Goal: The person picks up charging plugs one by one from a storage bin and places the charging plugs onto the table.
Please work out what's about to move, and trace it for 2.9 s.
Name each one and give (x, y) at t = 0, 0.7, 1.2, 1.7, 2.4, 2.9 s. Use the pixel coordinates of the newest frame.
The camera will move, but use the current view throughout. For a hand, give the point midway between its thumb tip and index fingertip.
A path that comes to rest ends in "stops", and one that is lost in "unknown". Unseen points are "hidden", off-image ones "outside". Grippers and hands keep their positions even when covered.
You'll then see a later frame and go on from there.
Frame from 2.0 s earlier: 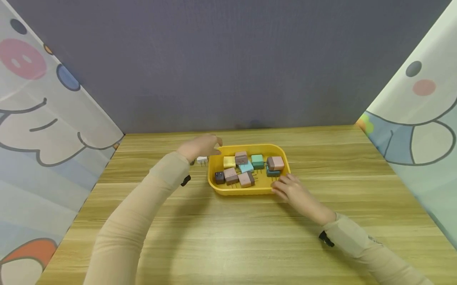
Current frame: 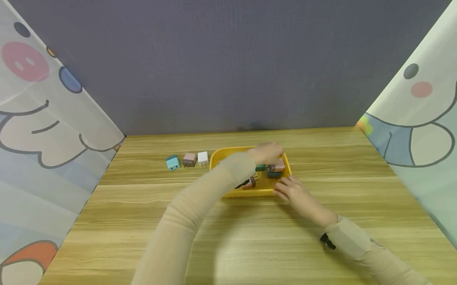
pink charging plug: (277, 166) (278, 168) (279, 168) (276, 168) (268, 162) (260, 157)
left hand: (283, 163) (282, 170) (282, 170) (280, 168) (272, 166) (262, 161)

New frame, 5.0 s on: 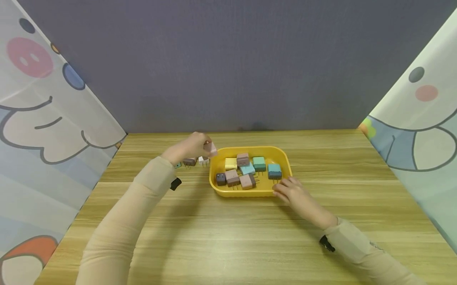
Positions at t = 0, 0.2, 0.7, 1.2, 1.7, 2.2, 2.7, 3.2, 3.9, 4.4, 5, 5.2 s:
pink charging plug: (211, 149) (207, 149) (196, 150) (184, 151) (174, 151) (167, 151) (162, 155) (159, 157) (160, 160) (161, 162) stops
left hand: (210, 149) (205, 150) (193, 151) (181, 152) (171, 152) (162, 154) (157, 156) (153, 162) stops

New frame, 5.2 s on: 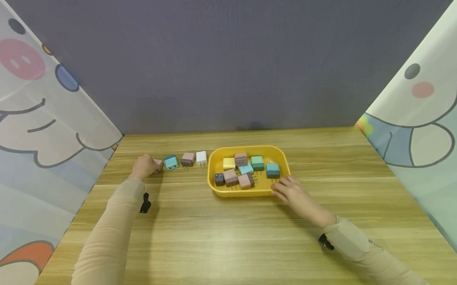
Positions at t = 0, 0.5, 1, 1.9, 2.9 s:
left hand: (151, 166) (153, 167) (152, 155) (170, 149) (202, 141)

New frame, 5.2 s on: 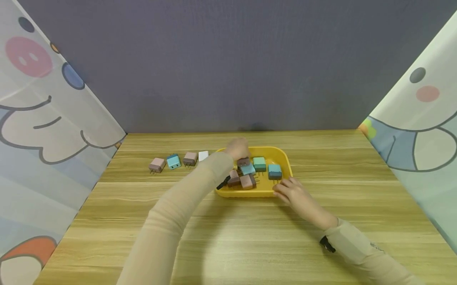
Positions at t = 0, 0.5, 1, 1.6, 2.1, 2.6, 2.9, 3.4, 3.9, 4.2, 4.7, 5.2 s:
pink charging plug: (243, 162) (244, 162) (244, 162) (244, 161) (240, 159) (241, 153) (237, 151) (227, 151) (218, 151) (213, 153) (206, 158) (204, 163)
left hand: (249, 156) (250, 156) (247, 159) (248, 157) (244, 159) (240, 155) (237, 153) (228, 148) (217, 151) (212, 152) (205, 157) (203, 162)

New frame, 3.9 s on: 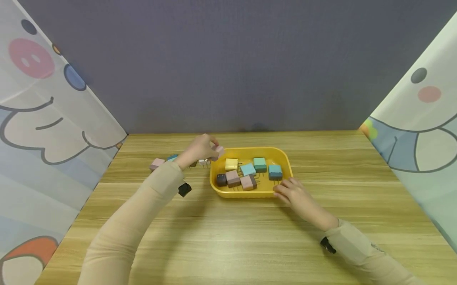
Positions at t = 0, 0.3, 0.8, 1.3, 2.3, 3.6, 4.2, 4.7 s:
pink charging plug: (218, 152) (213, 154) (206, 158) (204, 163) (204, 171) (203, 176) stops
left hand: (217, 152) (212, 153) (205, 157) (203, 163) (204, 172) (205, 174) (204, 171) (205, 166)

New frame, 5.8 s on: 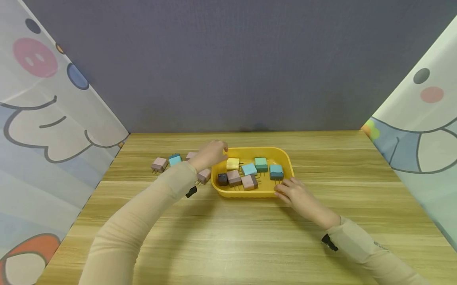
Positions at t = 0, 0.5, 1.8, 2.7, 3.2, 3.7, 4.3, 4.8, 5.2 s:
light blue charging plug: (249, 169) (249, 169) (249, 169) (249, 173) (248, 173) (247, 171) (244, 168) (239, 167) (233, 167)
left hand: (227, 155) (241, 158) (257, 170) (258, 171) (258, 171) (258, 170) (255, 164) (249, 163) (243, 162)

